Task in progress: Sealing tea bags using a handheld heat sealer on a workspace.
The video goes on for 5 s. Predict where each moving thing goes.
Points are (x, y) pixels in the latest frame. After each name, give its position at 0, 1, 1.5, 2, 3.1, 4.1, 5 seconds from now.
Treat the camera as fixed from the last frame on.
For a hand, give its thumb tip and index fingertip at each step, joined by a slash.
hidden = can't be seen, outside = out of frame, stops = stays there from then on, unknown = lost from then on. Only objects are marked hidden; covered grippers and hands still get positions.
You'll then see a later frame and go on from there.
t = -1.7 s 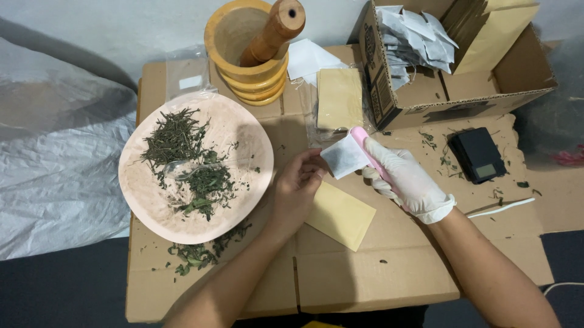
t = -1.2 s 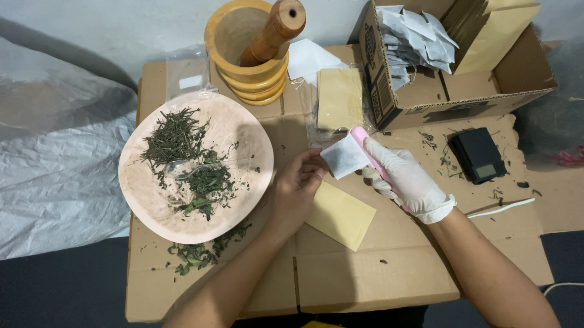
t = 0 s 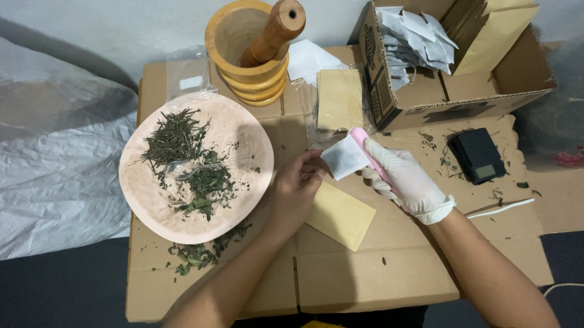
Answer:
pink handheld heat sealer: (372, 157) (372, 157) (372, 158) (371, 157) (371, 157) (365, 164) (363, 165)
right hand: (361, 138)/(362, 162) (360, 139)/(361, 163) (361, 138)/(362, 162) (360, 139)/(362, 163) (360, 138)/(361, 162) (351, 147)/(355, 170) (351, 148)/(353, 170)

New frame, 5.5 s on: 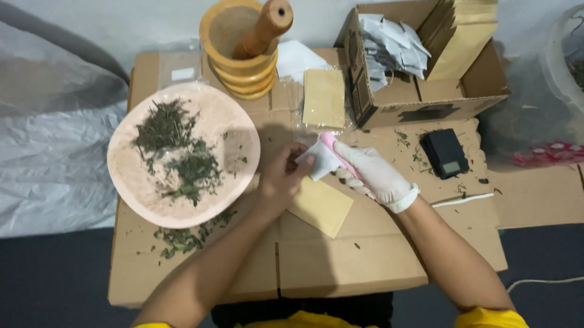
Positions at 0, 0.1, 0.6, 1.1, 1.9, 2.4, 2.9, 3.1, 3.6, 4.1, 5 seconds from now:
white tea bag: (320, 160) (318, 164) (315, 172) (316, 175) (316, 178) (310, 164) (298, 150) (298, 149) (318, 167) (323, 166) (292, 143)
pink handheld heat sealer: (343, 158) (340, 158) (323, 152) (321, 143) (318, 158) (330, 161) (333, 155) (334, 155) (357, 146) stops
left hand: (313, 158)/(307, 151) (313, 160)/(308, 154) (323, 161)/(319, 160) (316, 165)/(316, 171) (312, 168)/(314, 178) (301, 159)/(304, 170) (292, 139)/(296, 153) (288, 142)/(292, 147) (312, 158)/(317, 168) (317, 167)/(317, 159) (279, 144)/(280, 144)
right hand: (331, 142)/(333, 163) (331, 143)/(333, 162) (314, 151)/(325, 174) (310, 155)/(324, 175) (323, 159)/(336, 180) (335, 161)/(338, 176) (327, 166)/(343, 142) (327, 170)/(341, 144) (326, 164)/(328, 158) (334, 155)/(335, 155) (330, 212)/(331, 183)

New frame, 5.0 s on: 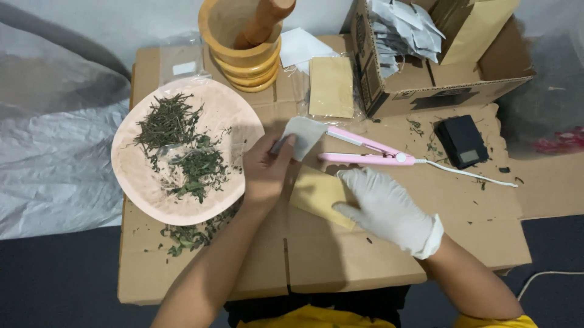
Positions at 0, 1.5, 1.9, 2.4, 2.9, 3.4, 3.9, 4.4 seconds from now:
white tea bag: (302, 138) (342, 190) stops
kraft paper pouch: (326, 196) (328, 156) (335, 169) (338, 161) (334, 167) (335, 162) (331, 159) (323, 158)
left hand: (288, 139)/(290, 139) (327, 165)/(336, 131) (349, 180)/(350, 139) (346, 158)/(356, 155) (341, 158)/(330, 171) (339, 165)/(334, 169) (332, 166)/(349, 155) (325, 170)/(344, 153)
right hand: (343, 209)/(344, 179) (341, 165)/(340, 164) (336, 172)/(344, 169) (342, 175)/(347, 170) (340, 180)/(345, 174) (348, 159)/(349, 157) (357, 156)/(350, 158) (351, 163)/(351, 155)

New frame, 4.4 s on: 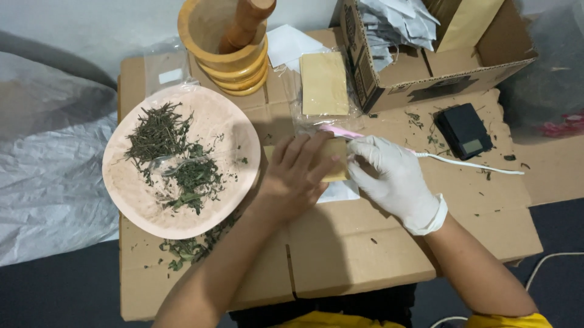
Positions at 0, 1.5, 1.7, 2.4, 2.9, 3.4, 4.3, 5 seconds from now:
white tea bag: (339, 191) (328, 192) (327, 186) (344, 161) (344, 160) (339, 157) (341, 163) hidden
kraft paper pouch: (318, 160) (301, 157) (301, 156) (299, 155) (300, 157) (300, 159) (303, 161) (306, 166)
left hand: (321, 172)/(339, 154) (315, 159)/(301, 127) (312, 160)/(301, 129) (308, 161)/(310, 125) (306, 164)/(316, 129) (307, 164)/(320, 132) (318, 164)/(325, 137) (319, 168)/(342, 145)
right hand: (347, 163)/(346, 155) (331, 203)/(344, 180) (330, 196)/(334, 177) (345, 156)/(351, 148) (334, 163)/(336, 143) (341, 161)/(345, 156) (346, 154)/(337, 163) (343, 153)/(328, 152)

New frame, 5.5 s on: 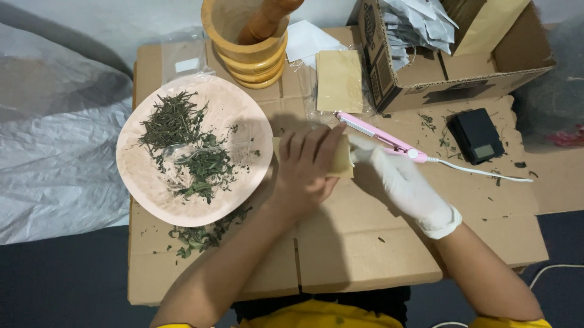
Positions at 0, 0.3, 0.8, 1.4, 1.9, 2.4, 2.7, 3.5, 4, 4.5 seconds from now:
kraft paper pouch: (321, 157) (322, 156) (324, 157) (323, 159) (325, 158) (337, 158) (346, 168) (333, 189) (335, 196) (336, 183)
left hand: (340, 156)/(342, 124) (344, 160)/(336, 125) (337, 163)/(334, 124) (339, 166)/(326, 124) (327, 171)/(326, 127) (349, 180)/(334, 131) (352, 169)/(350, 144) (324, 164)/(329, 152) (320, 163)/(329, 158) (326, 154)/(328, 135)
right hand: (372, 148)/(351, 149) (363, 165)/(343, 149) (353, 175)/(340, 155) (348, 179)/(336, 152) (345, 186)/(341, 166) (348, 165)/(359, 137) (354, 168)/(364, 138) (333, 168)/(332, 153) (343, 170)/(338, 156) (343, 160)/(337, 141)

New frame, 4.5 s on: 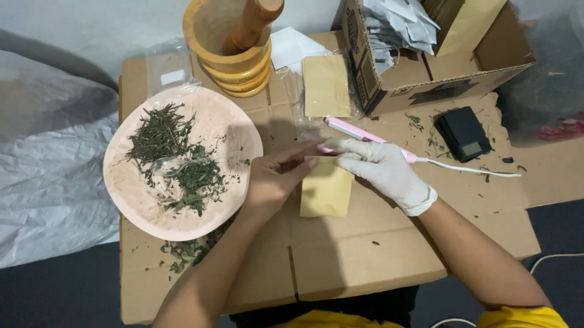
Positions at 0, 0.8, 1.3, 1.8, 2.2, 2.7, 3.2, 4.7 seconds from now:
pink handheld heat sealer: (369, 140) (357, 142) (352, 161) (343, 173) (347, 168) (345, 167) (345, 167) (352, 161)
kraft paper pouch: (327, 187) (314, 164) (293, 195) (301, 187) (309, 179) (317, 186) (316, 184) (312, 176)
left hand: (315, 158)/(316, 139) (295, 141)/(295, 135) (310, 161)/(320, 133) (299, 172)/(307, 144) (311, 155)/(305, 155) (315, 159)/(314, 163) (306, 157)/(306, 157) (282, 154)/(289, 159)
right hand: (332, 163)/(325, 145) (340, 156)/(351, 116) (341, 179)/(337, 129) (332, 185)/(330, 157) (338, 182)/(335, 153) (328, 174)/(335, 158) (329, 167)/(337, 164) (342, 166)/(345, 163)

